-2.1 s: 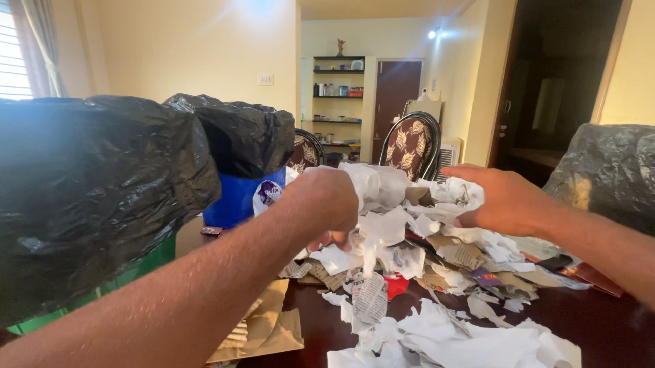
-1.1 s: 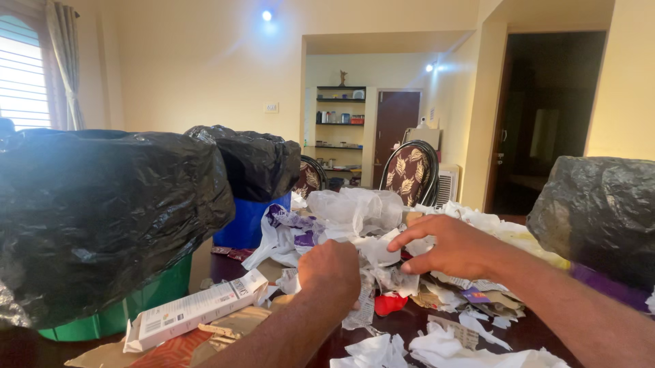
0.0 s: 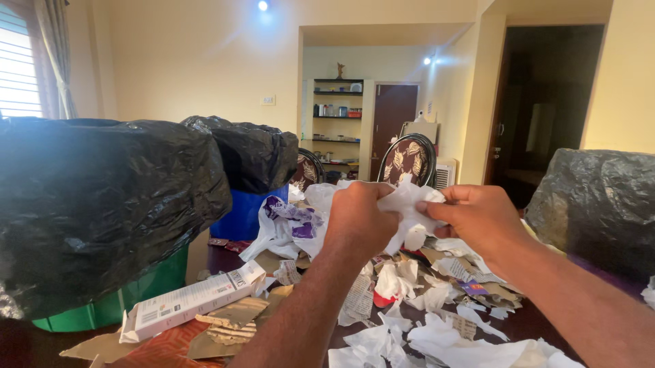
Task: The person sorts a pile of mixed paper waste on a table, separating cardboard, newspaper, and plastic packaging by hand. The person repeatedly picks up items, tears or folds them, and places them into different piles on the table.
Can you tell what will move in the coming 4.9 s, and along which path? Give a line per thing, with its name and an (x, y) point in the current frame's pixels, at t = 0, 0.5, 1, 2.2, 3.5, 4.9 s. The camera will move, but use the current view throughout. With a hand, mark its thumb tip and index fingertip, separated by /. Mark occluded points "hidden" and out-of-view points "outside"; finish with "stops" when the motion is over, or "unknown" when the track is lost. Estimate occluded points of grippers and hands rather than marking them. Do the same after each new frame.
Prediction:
white paper sheet: (409, 208) (425, 319) (461, 360) (463, 358) hidden hidden
newspaper scrap with a small picture: (356, 302) (356, 302) (356, 302) (356, 302) hidden (418, 340)
left hand: (400, 216)/(396, 197) (413, 283)/(389, 285) outside/(433, 364) (366, 267)/(365, 268) outside/(394, 337) (403, 327)/(390, 321)
right hand: (422, 204)/(420, 207) (483, 313)/(505, 330) outside/(437, 338) (456, 196)/(449, 196) (443, 357)/(433, 334) (446, 324)/(450, 339)

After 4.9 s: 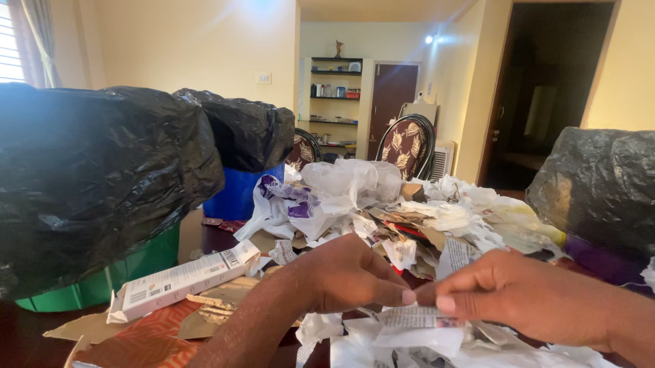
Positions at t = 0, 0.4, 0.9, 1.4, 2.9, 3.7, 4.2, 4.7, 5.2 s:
red scrap: (397, 270) (397, 270) (397, 273) (382, 246) (193, 272) stops
small white tissue piece: (400, 252) (400, 252) (400, 252) (400, 252) (400, 252) (403, 268) (398, 291) (389, 325) (389, 325)
left hand: (402, 305)/(388, 299) (377, 261)/(373, 261) (386, 283)/(362, 263) (377, 242)/(356, 234) (239, 208)/(234, 195) (357, 245)/(352, 245) (326, 251)/(318, 251) (315, 255)/(311, 241) (351, 287)/(371, 283)
right hand: (446, 302)/(448, 317) (441, 275)/(434, 278) (434, 262)/(434, 268) (430, 250)/(436, 261) (419, 234)/(415, 243) (420, 277)/(405, 274) (439, 279)/(434, 284) (376, 285)/(354, 270) (413, 292)/(408, 294)

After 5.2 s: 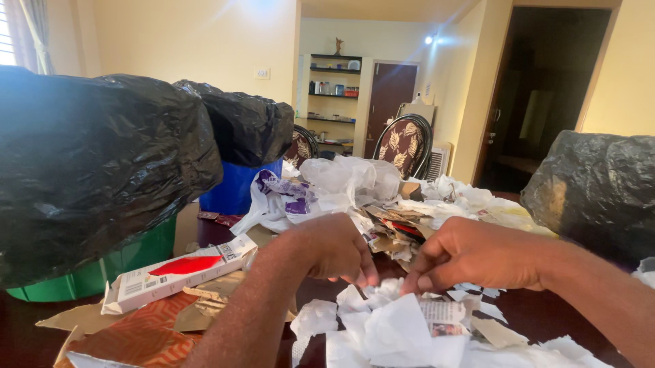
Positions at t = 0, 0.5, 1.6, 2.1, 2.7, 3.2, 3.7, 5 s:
flat brown cardboard piece: hidden hidden (452, 238) (452, 238) (446, 237) (443, 196) (394, 155) (200, 252)
left hand: (351, 281)/(370, 278) (341, 300)/(344, 300) (399, 251)/(414, 246) (402, 241)/(424, 238) (429, 226)/(421, 226) (413, 186)/(411, 183) (344, 161)/(361, 164) (238, 203)/(276, 182)
right hand: (412, 287)/(407, 289) (393, 288)/(379, 284) (470, 246)/(480, 244) (498, 256)/(493, 268) (481, 248)/(476, 244) (456, 217)/(462, 188) (414, 166)/(420, 151) (294, 174)/(291, 165)

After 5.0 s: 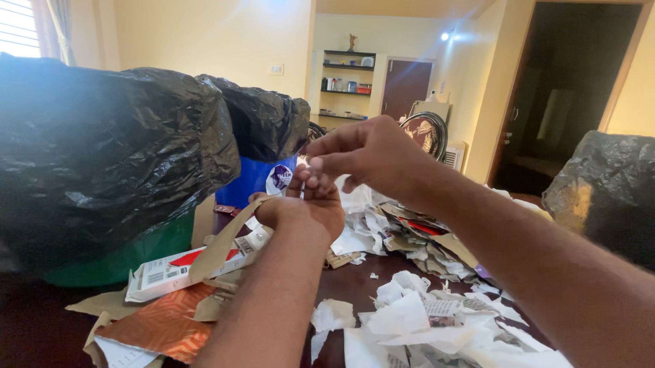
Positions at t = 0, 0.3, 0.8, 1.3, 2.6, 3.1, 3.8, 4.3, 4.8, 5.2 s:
cardboard strip with printed side: hidden hidden hidden hidden (495, 258) (495, 258) (492, 253) (516, 237) (476, 225) (470, 323)
tan cardboard scrap: hidden (466, 250) (466, 250) (463, 247) (527, 230) hidden hidden hidden hidden hidden
left hand: (259, 197)/(297, 177) (312, 184)/(321, 171) (398, 181)/(381, 186) (429, 217)/(422, 223) (444, 237)/(442, 237) (440, 235)/(438, 235) (436, 235)/(435, 233) (435, 233)/(433, 230) (473, 233)/(448, 215) (468, 223)/(436, 265)
right hand: (319, 168)/(316, 159) (417, 154)/(411, 155) (497, 205)/(494, 202) (465, 271)/(482, 242) (519, 245)/(535, 241) (522, 262)/(515, 226) (524, 264)/(529, 249) (570, 242)/(570, 249) (502, 235)/(508, 251) (518, 317)/(510, 311)

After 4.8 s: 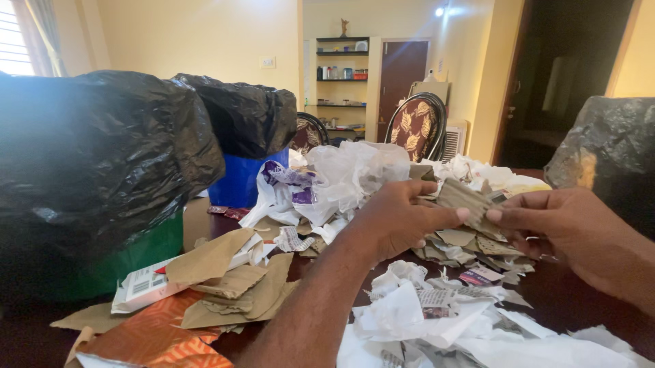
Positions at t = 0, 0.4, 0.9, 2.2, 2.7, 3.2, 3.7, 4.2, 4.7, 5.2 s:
cardboard strip with printed side: (469, 208) (467, 311) (459, 305) stops
torn corrugated cardboard piece: hidden (495, 218) (495, 218) (495, 218) (495, 218) (500, 244) (531, 207) (500, 223) (515, 169) (438, 194)
left hand: (464, 217)/(439, 199) (458, 207)/(429, 253) (451, 263)/(439, 261) (452, 246)/(445, 256) (447, 241)/(443, 249) (448, 246)/(440, 253) (446, 241)/(440, 246) (433, 231)/(434, 231) (431, 217)/(433, 216) (411, 187)/(417, 197)
right hand: (497, 216)/(505, 232) (516, 301)/(508, 294) (520, 287)/(502, 278) (511, 272)/(509, 257) (499, 267)/(508, 273) (494, 261)/(499, 232) (553, 191)/(554, 195) (509, 214)/(515, 211) (540, 172)/(547, 171) (450, 218)/(459, 213)

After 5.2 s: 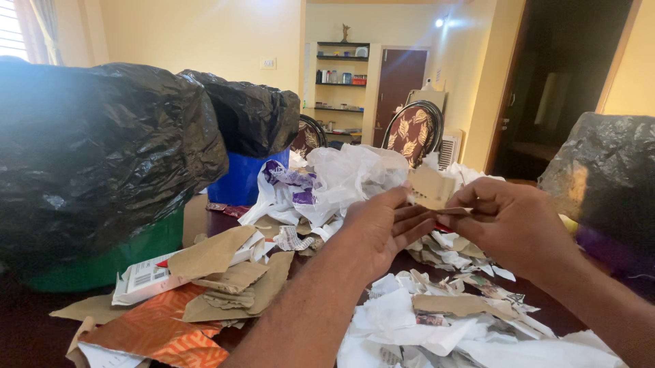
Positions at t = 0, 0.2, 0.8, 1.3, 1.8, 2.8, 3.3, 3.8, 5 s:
torn corrugated cardboard piece: (435, 194) (437, 199) (451, 202) (387, 174) (213, 205) (196, 254) stops
small cardboard piece with black lettering: hidden hidden hidden (496, 247) (496, 247) (496, 247) (517, 215) (459, 240) (390, 201)
left hand: (408, 187)/(413, 198) (407, 203)/(412, 205) (403, 215)/(406, 221) (363, 174)/(362, 185) (172, 196)/(151, 213) (432, 223)/(419, 220) (423, 230)/(417, 222) (448, 211)/(436, 230) (349, 212)/(326, 185)
right hand: (445, 218)/(454, 214) (443, 227)/(449, 222) (472, 216)/(476, 210) (441, 156)/(440, 174) (245, 199)/(247, 202) (494, 245)/(516, 219) (522, 216)/(529, 227) (472, 244)/(474, 239) (408, 195)/(410, 208)

